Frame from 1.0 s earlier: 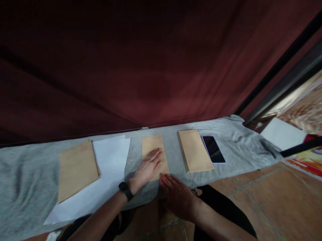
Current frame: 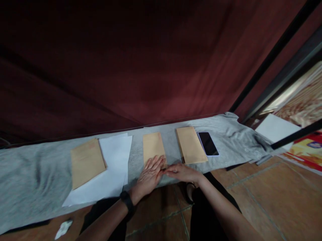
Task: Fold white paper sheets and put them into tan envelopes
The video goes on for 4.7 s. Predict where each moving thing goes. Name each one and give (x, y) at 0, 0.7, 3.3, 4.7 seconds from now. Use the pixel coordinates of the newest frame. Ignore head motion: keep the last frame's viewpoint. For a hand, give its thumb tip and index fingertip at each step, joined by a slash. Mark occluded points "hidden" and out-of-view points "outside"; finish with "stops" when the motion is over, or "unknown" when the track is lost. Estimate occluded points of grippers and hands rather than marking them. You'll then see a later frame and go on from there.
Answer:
tan envelope: (154, 152) (154, 151) (158, 147) (158, 146)
right hand: (166, 173)/(163, 176) (168, 161)/(168, 168) (162, 176)/(161, 164) (163, 177)/(167, 162)

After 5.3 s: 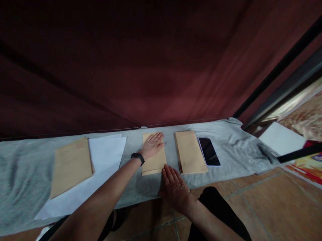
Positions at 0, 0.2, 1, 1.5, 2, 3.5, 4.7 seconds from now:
left hand: (163, 144)/(164, 136) (163, 146)/(164, 138) (162, 170)/(167, 160) (160, 171)/(164, 160) (148, 171)/(152, 160) (146, 170)/(144, 160) (146, 173)/(147, 159)
right hand: (159, 192)/(162, 170) (160, 192)/(162, 171) (160, 191)/(163, 173) (161, 190)/(163, 172) (160, 190)/(163, 171) (157, 182)/(160, 170) (159, 173)/(162, 171)

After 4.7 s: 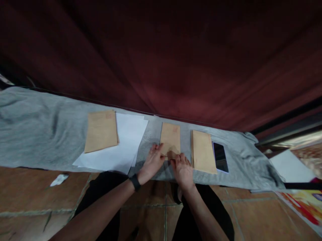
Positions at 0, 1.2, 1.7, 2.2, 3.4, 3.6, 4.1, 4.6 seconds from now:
tan envelope: (170, 141) (179, 135) (175, 141) (171, 142) stops
left hand: (162, 157)/(165, 145) (177, 154)/(175, 151) (173, 157)/(170, 158) (166, 157)/(162, 159) (173, 162)/(178, 154) (175, 167)/(179, 156) (174, 171)/(176, 155) (173, 173)/(176, 157)
right hand: (173, 160)/(175, 160) (184, 151)/(180, 154) (174, 157)/(168, 160) (177, 161)/(171, 158) (173, 167)/(168, 163) (177, 167)/(172, 161) (172, 168)/(174, 156) (172, 166)/(176, 155)

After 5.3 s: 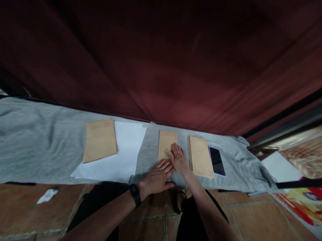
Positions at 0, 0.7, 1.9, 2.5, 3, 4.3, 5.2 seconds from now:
left hand: (175, 186)/(177, 169) (175, 189)/(178, 169) (172, 189)/(175, 171) (169, 188)/(175, 170) (167, 186)/(175, 169) (163, 176)/(176, 170) (178, 145)/(178, 137)
right hand: (171, 154)/(172, 146) (170, 152)/(173, 144) (174, 169)/(175, 160) (174, 167)/(175, 159) (175, 167)/(175, 159) (171, 165)/(175, 157) (173, 174)/(173, 164)

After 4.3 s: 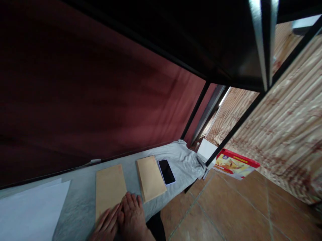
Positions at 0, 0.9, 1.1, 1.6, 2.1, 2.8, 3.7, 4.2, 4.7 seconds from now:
tan envelope: (111, 192) (113, 195) (113, 195) (114, 192) (113, 191) (111, 191) (113, 190) (113, 187) (150, 175)
left hand: (111, 236)/(127, 214) (126, 180)/(126, 169) (126, 180)/(126, 168) (126, 197)/(128, 183) (121, 219)/(129, 201) outside/(124, 212) outside/(120, 217) outside/(115, 217) outside/(115, 219)
right hand: (119, 213)/(123, 198) (123, 223)/(120, 210) (123, 223)/(120, 210) (125, 224)/(121, 211) (126, 225)/(121, 214) (124, 223)/(122, 210) (129, 205)/(127, 202) (128, 202)/(129, 203) (162, 186)/(163, 187)

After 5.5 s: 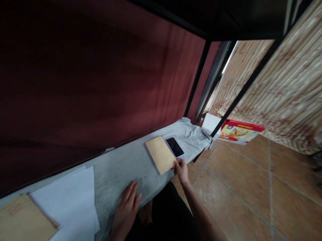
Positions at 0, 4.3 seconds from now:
right hand: (175, 160)/(176, 161) (162, 146)/(162, 147)

